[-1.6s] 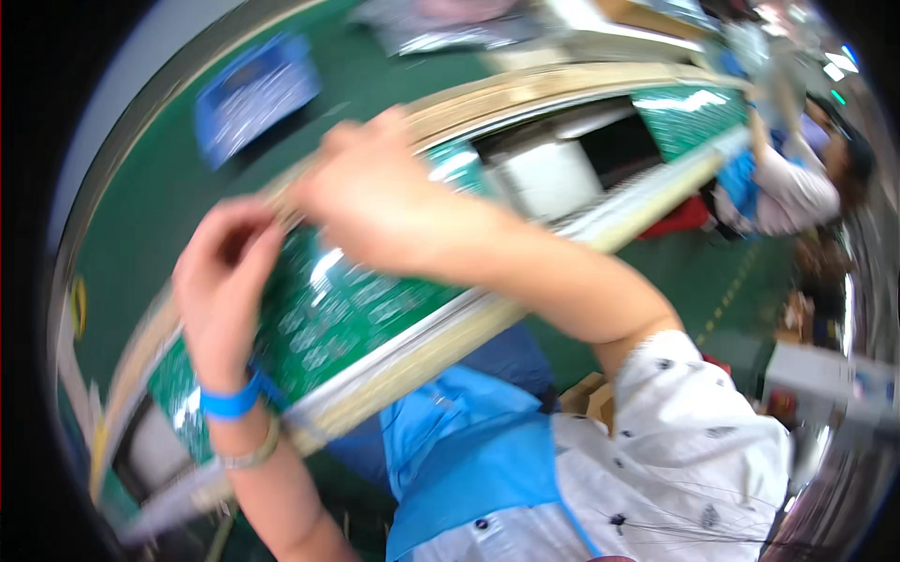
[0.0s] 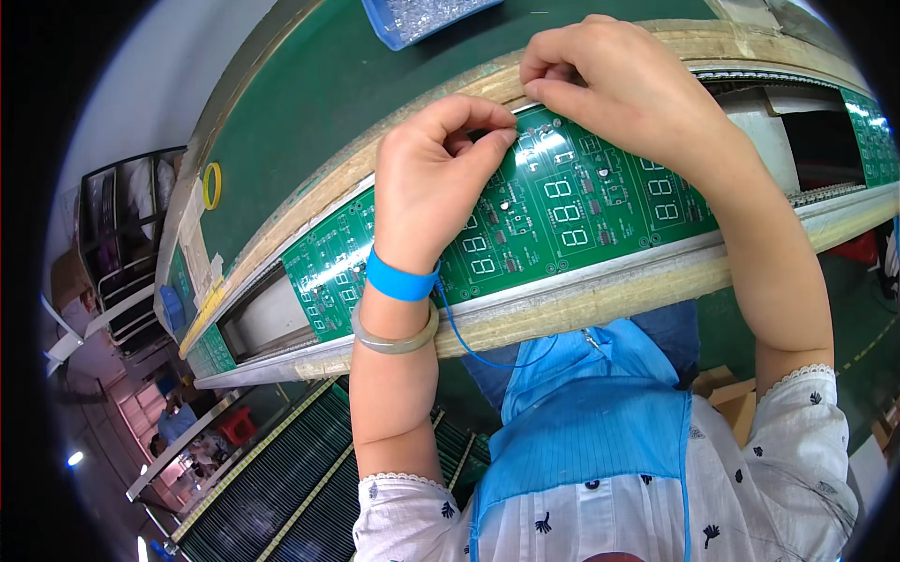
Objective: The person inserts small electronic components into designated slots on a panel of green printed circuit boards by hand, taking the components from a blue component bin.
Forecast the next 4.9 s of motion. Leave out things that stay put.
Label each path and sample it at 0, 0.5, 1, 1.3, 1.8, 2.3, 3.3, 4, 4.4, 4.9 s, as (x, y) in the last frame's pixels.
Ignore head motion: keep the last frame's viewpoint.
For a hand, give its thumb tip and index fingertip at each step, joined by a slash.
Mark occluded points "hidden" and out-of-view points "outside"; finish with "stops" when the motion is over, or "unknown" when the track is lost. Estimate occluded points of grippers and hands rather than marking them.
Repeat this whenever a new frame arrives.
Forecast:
small clear LED: hidden hidden hidden hidden hidden hidden (371, 123) (404, 123) (418, 136) (447, 145)
small clear LED: hidden hidden hidden hidden hidden hidden (453, 96) (463, 152) stops
left hand: (505, 137)/(507, 122) (510, 143)/(512, 125) (416, 3)/outside outside outside (383, 17)/(407, 26) (352, 126)/(366, 101) (389, 133)/(394, 125) (404, 144)/(409, 133) (433, 151)/(438, 140)
right hand: (535, 88)/(547, 77) (546, 84)/(547, 83) outside outside outside (456, 22)/(438, 12) (463, 90)/(451, 76) (472, 146)/(469, 132) (477, 142)/(478, 129) (475, 147)/(480, 130)

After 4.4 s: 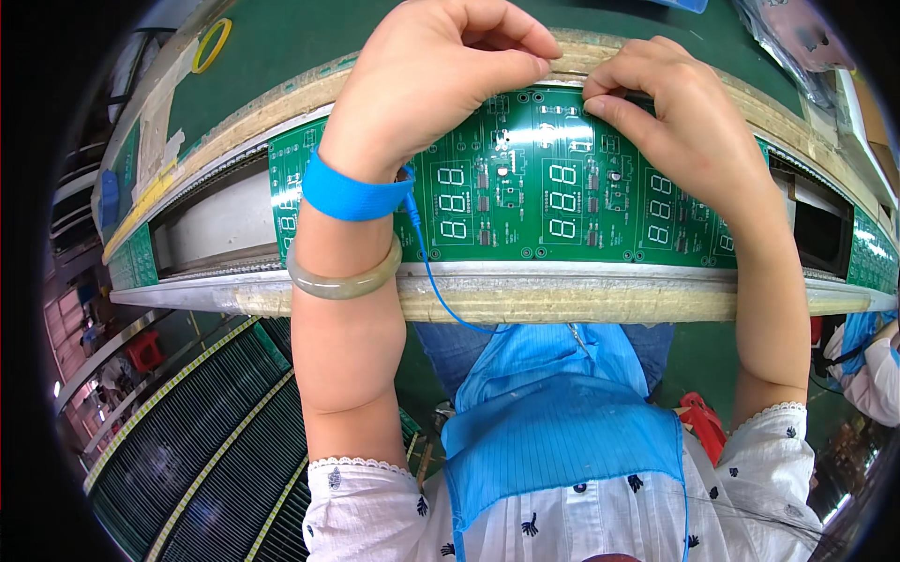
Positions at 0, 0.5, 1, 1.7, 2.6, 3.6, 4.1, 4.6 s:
small clear LED: (553, 63) (575, 89) (574, 105) (569, 107) hidden hidden hidden hidden
left hand: (536, 61)/(538, 55) (559, 86)/(566, 79) (556, 100)/(568, 88) (552, 100)/(561, 92) outside outside (511, 39)/(520, 22) (515, 47)/(521, 33)
right hand: (602, 103)/(603, 91) (599, 106)/(606, 94) (609, 101)/(602, 82) (609, 100)/(613, 95) outside outside (592, 35)/(575, 25) (583, 51)/(573, 43)

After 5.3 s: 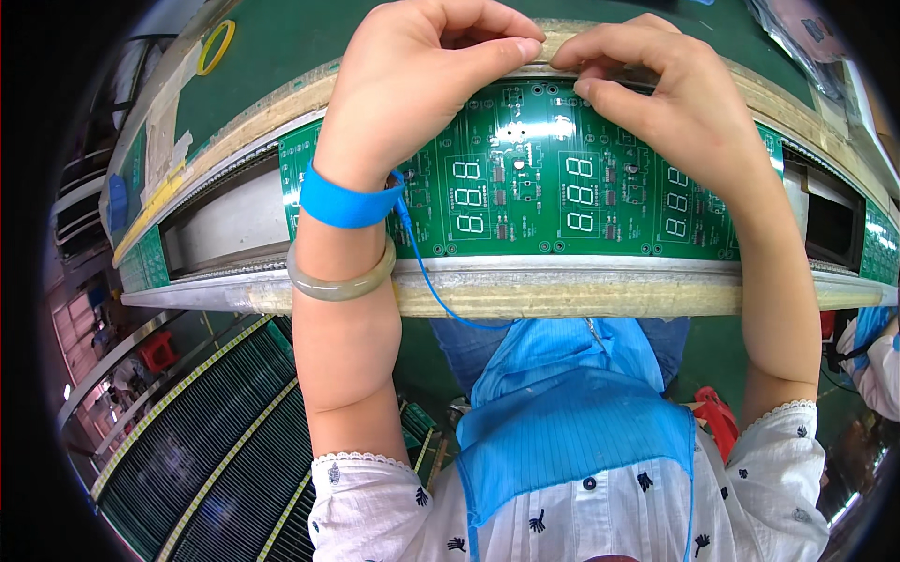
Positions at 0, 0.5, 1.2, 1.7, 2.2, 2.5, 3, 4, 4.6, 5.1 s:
green circuit board panel: (548, 171) (548, 171) (548, 171) (548, 171) (548, 171) (548, 171) (563, 168) (641, 177) stops
small clear LED: (543, 44) (542, 49) (553, 68) (556, 94) (560, 96) (563, 99) hidden hidden hidden hidden
left hand: (524, 44)/(525, 41) (532, 45)/(528, 44) (539, 63)/(532, 60) (544, 88)/(540, 73) (544, 92)/(543, 85) (549, 96)/(546, 89) (460, 124)/(447, 95) outside outside (632, 38)/(635, 24)
right hand: (591, 82)/(566, 56) (598, 87)/(560, 58) (592, 77)/(579, 49) (599, 65)/(600, 52) (595, 58)/(597, 49) unknown

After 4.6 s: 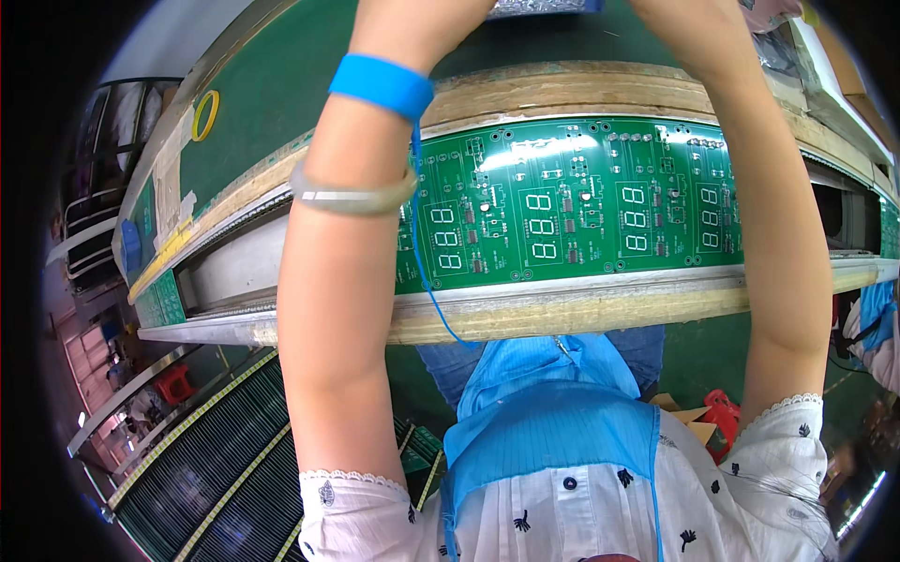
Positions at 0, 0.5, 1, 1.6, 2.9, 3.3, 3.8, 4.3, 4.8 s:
small clear LED: hidden (528, 75) (524, 88) (535, 115) (550, 133) (544, 136) (546, 138) hidden hidden
small clear LED: hidden (564, 69) (560, 85) (560, 130) (562, 134) (556, 134) hidden hidden hidden
left hand: outside (513, 78)/(522, 60) (514, 98)/(517, 79) (527, 122)/(529, 102) (538, 130)/(540, 111) (533, 135)/(534, 113) (537, 137)/(536, 117) outside outside
right hand: outside (584, 67)/(566, 56) (577, 89)/(562, 79) (578, 125)/(554, 99) (570, 114)/(546, 71) (577, 124)/(548, 74) (586, 78)/(567, 35) outside outside

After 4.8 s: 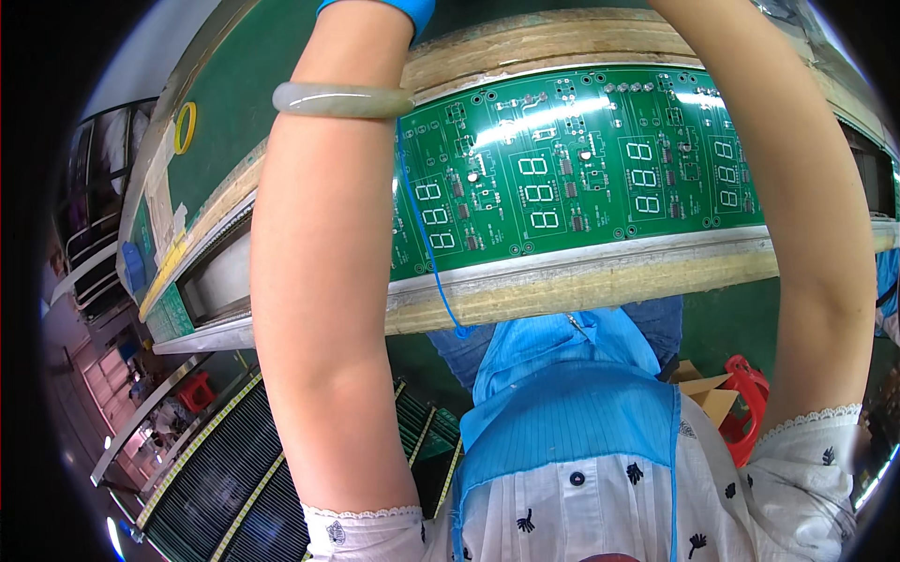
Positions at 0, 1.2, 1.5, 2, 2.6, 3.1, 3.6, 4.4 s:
small clear LED: hidden (469, 26) (467, 48) (470, 61) (484, 75) (486, 85) (493, 90) (504, 98)
small clear LED: hidden (518, 46) (514, 53) (511, 63) (509, 76) (514, 94) (510, 101) hidden
left hand: outside (449, 24)/(457, 15) (446, 53)/(453, 39) (452, 66)/(454, 50) (466, 78)/(459, 71) (470, 88)/(460, 79) unknown
right hand: outside (531, 48)/(522, 36) (529, 57)/(516, 46) (534, 65)/(505, 51) (529, 77)/(502, 65) (531, 95)/(503, 77) (531, 97)/(504, 83) (531, 59)/(526, 50)

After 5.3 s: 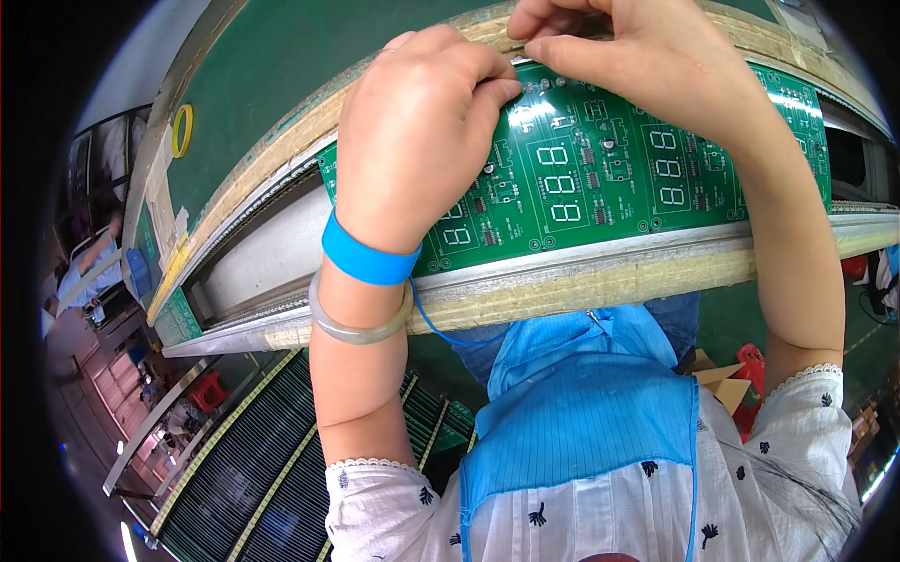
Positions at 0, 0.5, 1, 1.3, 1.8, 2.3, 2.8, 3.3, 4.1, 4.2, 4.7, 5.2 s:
green circuit board panel: (585, 157) (585, 157) (642, 143) (653, 146) stops
small clear LED: hidden hidden hidden hidden hidden hidden outside (470, 24) (474, 43) (478, 47) (492, 71) (495, 83)
small clear LED: hidden hidden hidden hidden hidden hidden outside (527, 4) (529, 34) (526, 44) (532, 79) (526, 84)
left hand: (502, 86)/(494, 74) (452, 91)/(433, 90) (438, 216)/(446, 126) outside outside outside outside (454, 33)/(460, 10) (463, 57)/(467, 31) (463, 58)/(466, 31) (475, 75)/(484, 56) (475, 81)/(484, 76)
right hand: (542, 45)/(534, 36) (551, 22)/(542, 14) outside outside outside outside outside outside (537, 35)/outside (539, 39)/outside (555, 69)/(500, 6) (552, 73)/(488, 19)

